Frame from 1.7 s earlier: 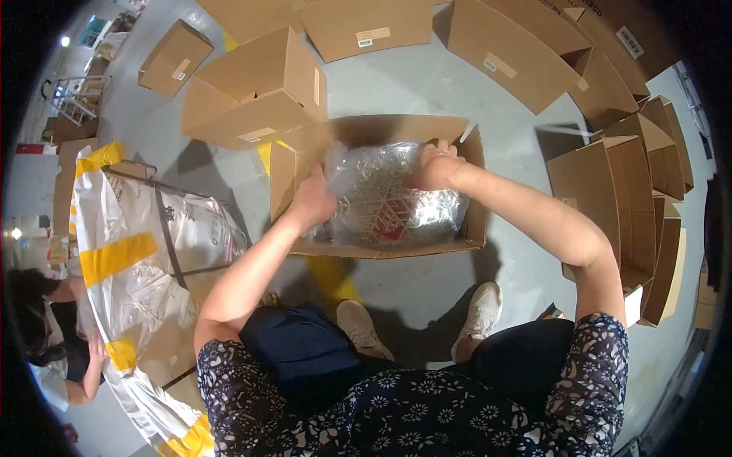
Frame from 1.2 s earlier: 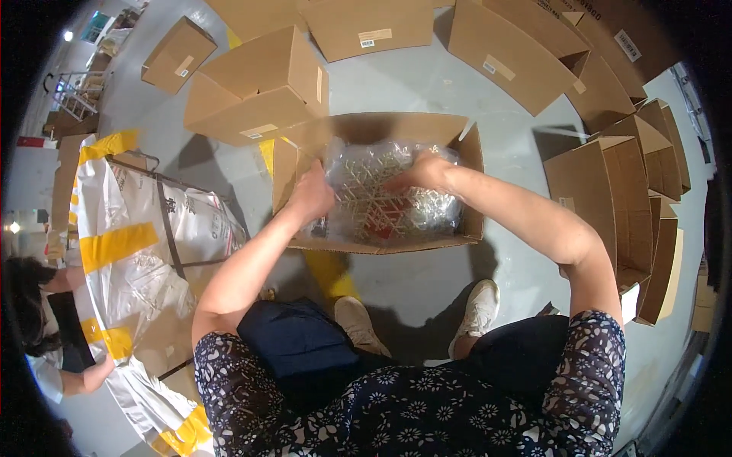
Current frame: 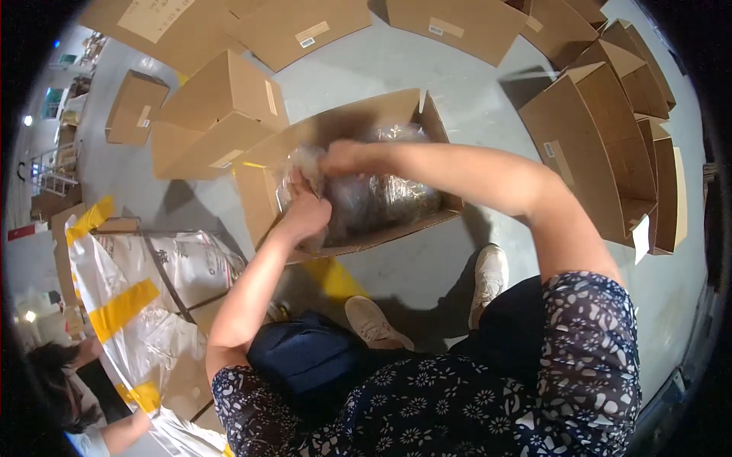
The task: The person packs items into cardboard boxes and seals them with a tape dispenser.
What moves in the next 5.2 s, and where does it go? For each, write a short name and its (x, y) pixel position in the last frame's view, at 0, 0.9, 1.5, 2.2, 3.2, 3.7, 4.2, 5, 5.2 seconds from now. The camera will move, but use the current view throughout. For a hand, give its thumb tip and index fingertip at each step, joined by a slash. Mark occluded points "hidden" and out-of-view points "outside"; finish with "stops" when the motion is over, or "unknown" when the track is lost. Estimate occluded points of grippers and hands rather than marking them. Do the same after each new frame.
clear bag of gold and red snowflake ornaments: (400, 192) (396, 175) (402, 179) (396, 178) (384, 194) (392, 194) (393, 183) (394, 189) (394, 189)
left hand: (321, 200)/(294, 170) (360, 195)/(353, 176) (353, 200)/(351, 177) (346, 204)/(346, 181) (346, 207)/(344, 186) (346, 207)/(344, 187) (331, 206)/(344, 175) (275, 195)/(280, 191) (296, 201)/(311, 199)
right hand: (324, 165)/(336, 170) (379, 162)/(377, 165) (387, 167)/(393, 160) (370, 178)/(382, 176) (375, 189)/(385, 178) (389, 193)/(394, 176) (342, 215)/(341, 206) (349, 210)/(337, 202) (375, 207)/(361, 205)

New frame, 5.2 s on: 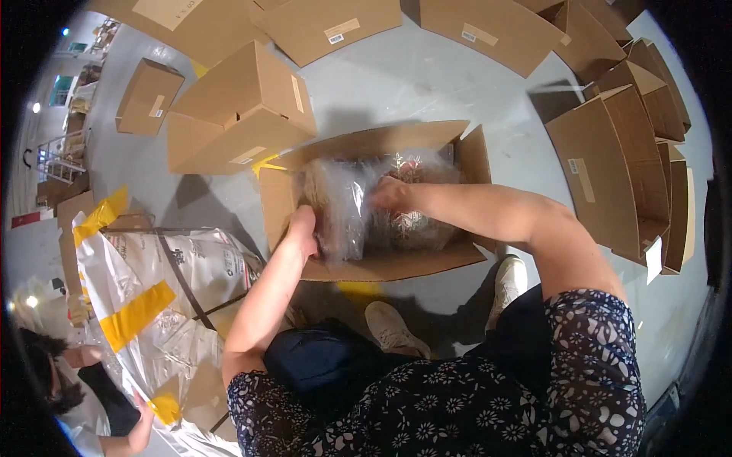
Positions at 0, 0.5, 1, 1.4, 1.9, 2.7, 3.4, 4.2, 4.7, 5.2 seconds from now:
clear bag of gold and red snowflake ornaments: (337, 208) (337, 210) (341, 207) (340, 212) (323, 216) (483, 100) (536, 149) (522, 173) stops
clear bag of gold and red snowflake ornaments: (419, 200) (419, 200) (419, 200) (419, 200) (419, 200) (419, 200) (419, 200) (408, 198) (359, 204) (384, 204)
left hand: (314, 208)/(330, 206) (314, 207)/(333, 220) (315, 199)/(339, 212) (313, 206)/(331, 212) (301, 202)/(316, 195) (294, 145)/(319, 160) (396, 223)/(347, 171) (360, 203)/(344, 162) (356, 192)/(321, 155) (349, 196)/(323, 168)
right hand: (392, 214)/(378, 212) (366, 203)/(364, 205) (365, 174)/(367, 183) (341, 196)/(349, 195) (356, 186)/(344, 196) (543, 99)/(508, 90) (560, 166)/(545, 157) (517, 159)/(508, 136) (401, 162)/(411, 148) (395, 189)/(400, 176)

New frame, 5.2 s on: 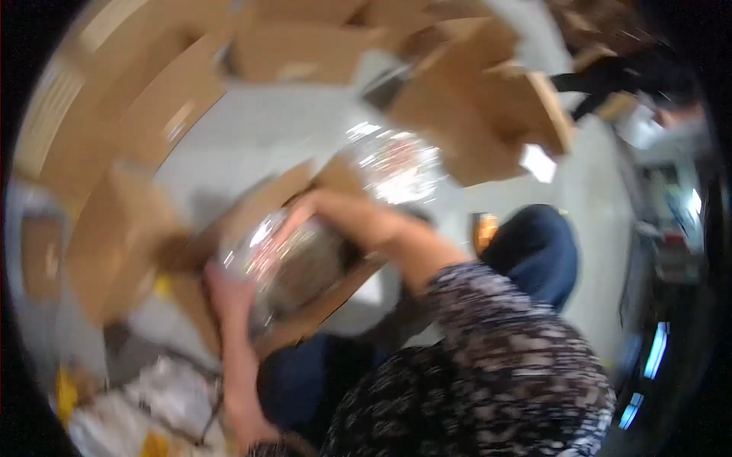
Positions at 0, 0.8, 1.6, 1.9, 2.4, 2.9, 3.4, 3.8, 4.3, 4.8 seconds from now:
clear bag of gold and red snowflake ornaments: (280, 265) (278, 273) (244, 294) (234, 292) (233, 294) (243, 278) (237, 284) (240, 289) (249, 279) (267, 276)
left hand: (248, 274)/(215, 261) (250, 280)/(208, 268) (239, 293)/(200, 283) (242, 289)/(203, 279) (242, 292)/(203, 281) (253, 277)/(213, 263) (247, 285)/(209, 272) (249, 284)/(211, 272) (267, 272)/(206, 269) (237, 279)/(235, 279)
right hand: (282, 247)/(281, 233) (281, 263)/(284, 254) (259, 243)/(275, 245) (241, 263)/(238, 274) (269, 298)/(255, 286) (272, 280)/(267, 265) (274, 289)/(253, 280) (293, 275)/(269, 259) (222, 264)/(228, 277) (256, 273)/(270, 253)

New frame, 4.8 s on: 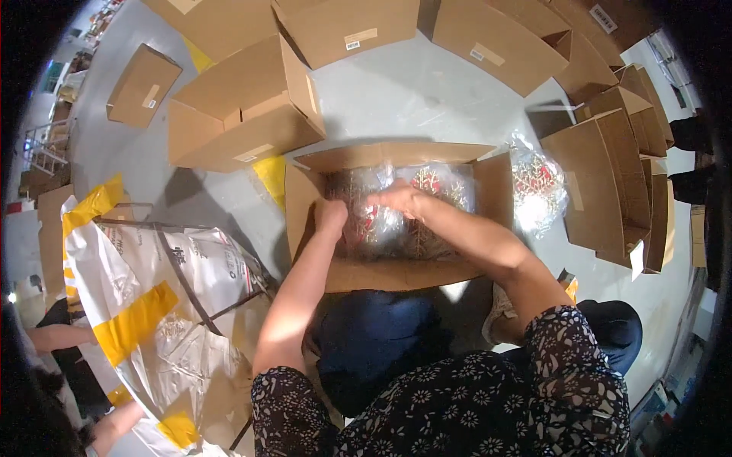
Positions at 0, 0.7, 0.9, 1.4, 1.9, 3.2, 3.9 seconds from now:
clear bag of gold and red snowflake ornaments: (368, 211) (368, 214) (379, 212) (396, 210) (432, 180) (610, 223) (560, 194)
open cardboard box with white paper tag: (597, 186) (597, 186) (597, 186) (597, 186) (597, 186) (589, 201) (593, 223)
left hand: (337, 199)/(332, 198) (334, 200)/(337, 206) (342, 200)/(348, 208) (367, 206)/(366, 199) (392, 185)/(372, 144) (569, 214)/(573, 215) (579, 229)/(580, 230)
right hand: (364, 203)/(382, 194) (375, 200)/(386, 197) (391, 191)/(389, 190) (416, 189)/(400, 193) (481, 161)/(443, 164) (629, 236)/(616, 229) (573, 201)/(564, 199)

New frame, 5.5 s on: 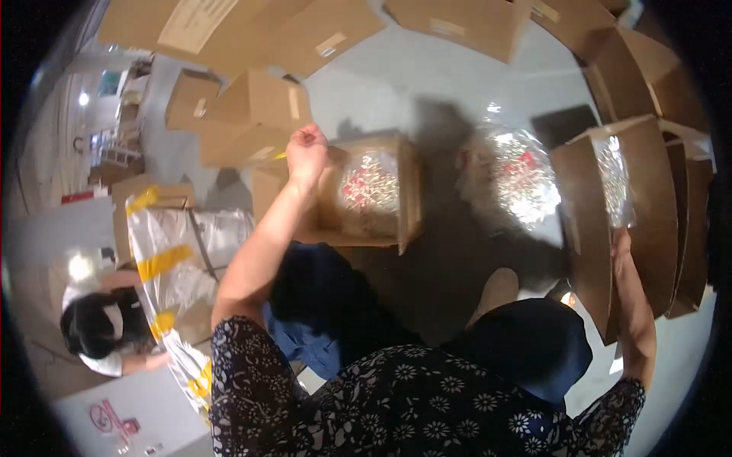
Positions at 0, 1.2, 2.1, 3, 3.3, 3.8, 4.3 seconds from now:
clear bag of gold and red snowflake ornaments: (371, 189) (376, 197) (371, 197) (353, 193) (283, 185) (463, 177) (676, 244)
left hand: (326, 140)/(318, 131) (366, 199)/(363, 188) (363, 197)/(366, 190) (338, 199)/(342, 190) (270, 192)/(280, 161) (404, 136)/(407, 110) (631, 164)/(626, 142)

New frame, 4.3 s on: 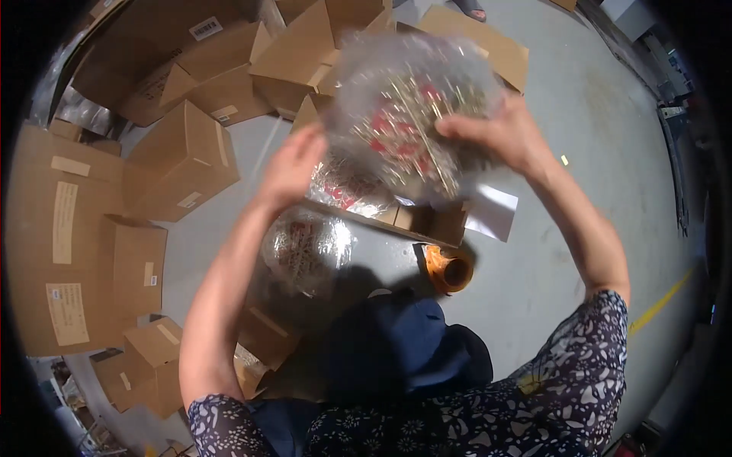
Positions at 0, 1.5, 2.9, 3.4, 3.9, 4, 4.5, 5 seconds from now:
clear bag of gold and red snowflake ornaments: (412, 120) (433, 203) (420, 206) (423, 205) (424, 214) (440, 216) (433, 214) (428, 211)
left hand: (318, 146)/(315, 133) (347, 191)/(354, 167) (349, 190)/(336, 169) (347, 176)/(325, 159) (334, 186)/(315, 180) (344, 183)/(324, 171) (344, 183)/(321, 165) (343, 184)/(320, 165)
right hand: (444, 128)/(449, 104) (434, 194)/(430, 202) (416, 189)/(419, 191) (423, 179)/(424, 183) (418, 186)/(432, 181) (435, 192)/(452, 190) (432, 182)/(432, 192) (418, 177)/(425, 195)

